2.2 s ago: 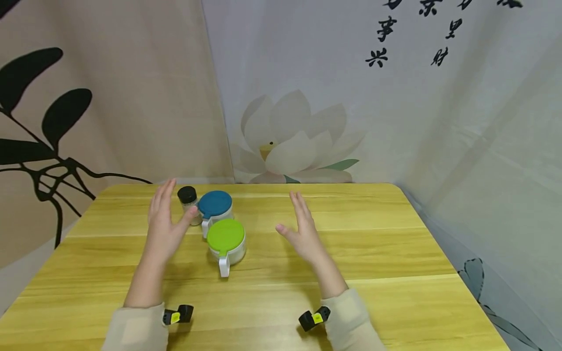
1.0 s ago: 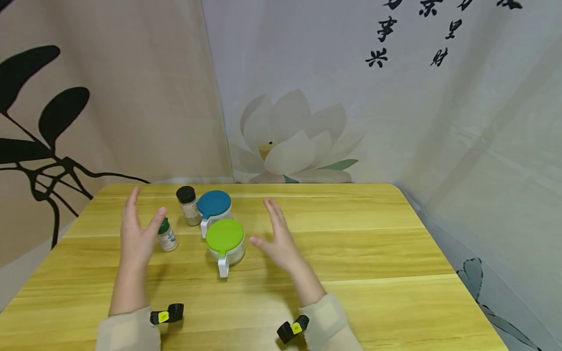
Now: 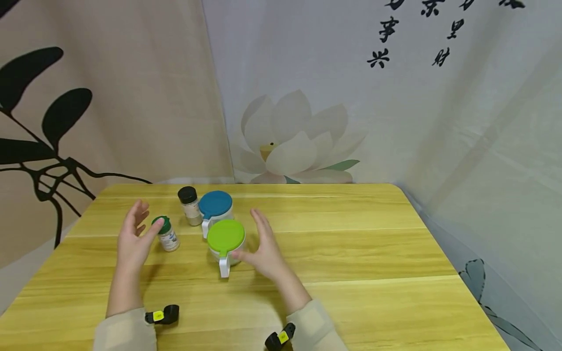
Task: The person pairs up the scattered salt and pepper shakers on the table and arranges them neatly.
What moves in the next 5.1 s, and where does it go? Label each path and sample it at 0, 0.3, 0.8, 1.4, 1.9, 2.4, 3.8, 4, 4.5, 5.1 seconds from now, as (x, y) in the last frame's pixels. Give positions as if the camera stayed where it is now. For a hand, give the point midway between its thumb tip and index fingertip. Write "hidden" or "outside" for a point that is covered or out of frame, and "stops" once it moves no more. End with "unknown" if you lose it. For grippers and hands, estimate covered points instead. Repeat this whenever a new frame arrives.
white seasoning jar with lime green lid: (227, 243) (227, 243) (227, 243) (227, 243) (227, 243) (227, 243) (232, 244) (234, 243) (235, 242) (244, 240)
left hand: (145, 208) (148, 211) (154, 215) (159, 217) (161, 220) (162, 220) (163, 222) (162, 222) (161, 220) (168, 219)
right hand: (236, 228) (232, 232) (224, 235) (222, 236) (223, 234) (223, 236) (227, 237) (228, 236) (231, 235) (239, 234)

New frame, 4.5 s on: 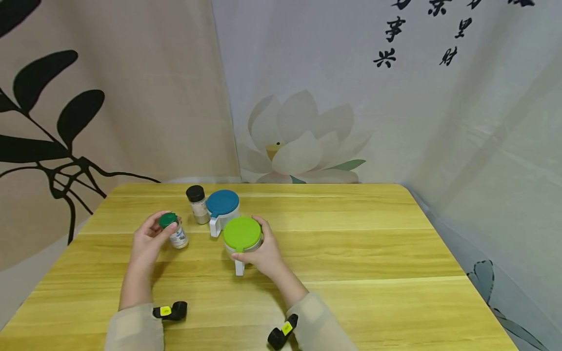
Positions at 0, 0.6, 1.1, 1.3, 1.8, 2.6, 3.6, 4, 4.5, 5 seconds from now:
small shaker with dark green cap: (175, 231) (181, 229) (189, 230) (194, 229) (199, 229) (208, 229) (216, 230) (218, 230) (223, 234) (230, 237)
white seasoning jar with lime green lid: (242, 240) (251, 238) (259, 237) (261, 237) (263, 237) (266, 236) (271, 238) (272, 239) (277, 242) (282, 244)
left hand: (170, 218) (176, 217) (185, 217) (189, 217) (195, 218) (205, 216) (213, 215) (215, 214) (222, 219) (230, 222)
right hand: (238, 233) (246, 233) (256, 231) (257, 231) (260, 232) (262, 232) (266, 234) (268, 235) (273, 237) (278, 238)

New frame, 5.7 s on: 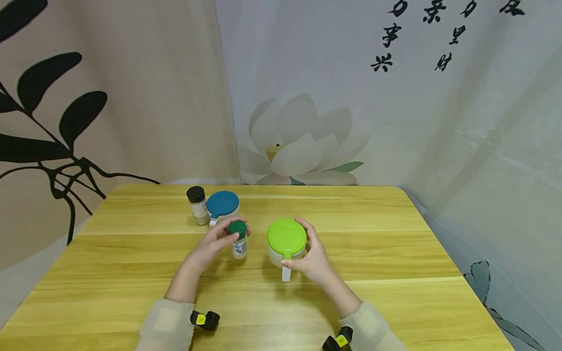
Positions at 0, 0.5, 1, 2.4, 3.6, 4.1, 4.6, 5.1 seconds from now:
small shaker with dark green cap: (238, 240) (244, 243) (251, 245) (268, 253) (284, 257) (289, 259) (297, 258) (302, 259)
white seasoning jar with lime green lid: (287, 244) (291, 244) (296, 245) (312, 247) (331, 252) (338, 253) (343, 253) (349, 255)
left hand: (238, 227) (244, 230) (251, 234) (268, 241) (286, 247) (292, 248) (297, 248) (302, 248)
right hand: (283, 239) (288, 240) (294, 240) (309, 244) (329, 247) (336, 249) (341, 249) (346, 251)

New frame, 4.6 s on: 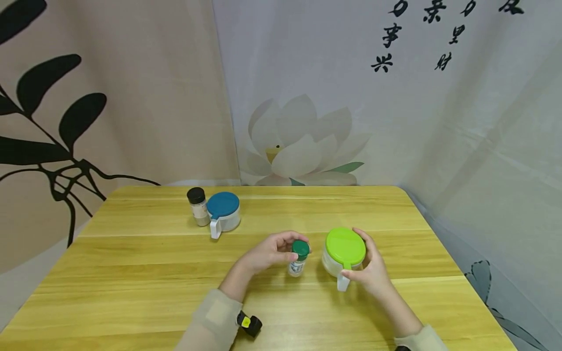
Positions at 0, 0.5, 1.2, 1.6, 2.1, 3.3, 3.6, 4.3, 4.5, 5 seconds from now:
small shaker with dark green cap: (298, 258) (303, 259) (313, 261) (317, 262) (322, 263) (331, 269) (332, 269) (332, 267) stops
white seasoning jar with lime green lid: (344, 253) (350, 255) (356, 257) (361, 259) (367, 261) (371, 266) stops
left hand: (298, 248) (303, 249) (312, 250) (316, 251) (321, 253) (333, 258) (334, 258) (334, 257) (333, 256) (334, 252)
right hand: (342, 250) (348, 252) (355, 253) (359, 254) (366, 255) (370, 260) stops

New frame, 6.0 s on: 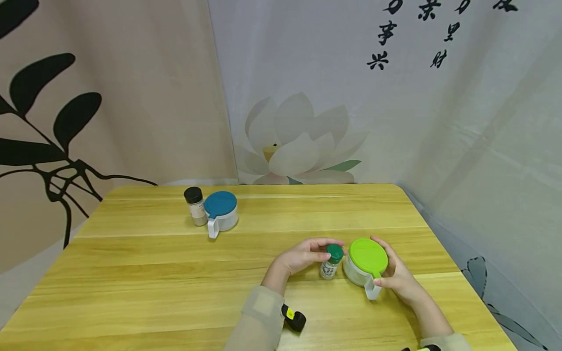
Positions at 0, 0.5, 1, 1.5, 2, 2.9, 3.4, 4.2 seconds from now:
left hand: (333, 250) (333, 250) (332, 248) (328, 243) (322, 242) (301, 231) (285, 224) (255, 219)
right hand: (366, 257) (368, 257) (370, 254) (375, 248) (376, 244) (371, 227) (360, 222) (336, 214)

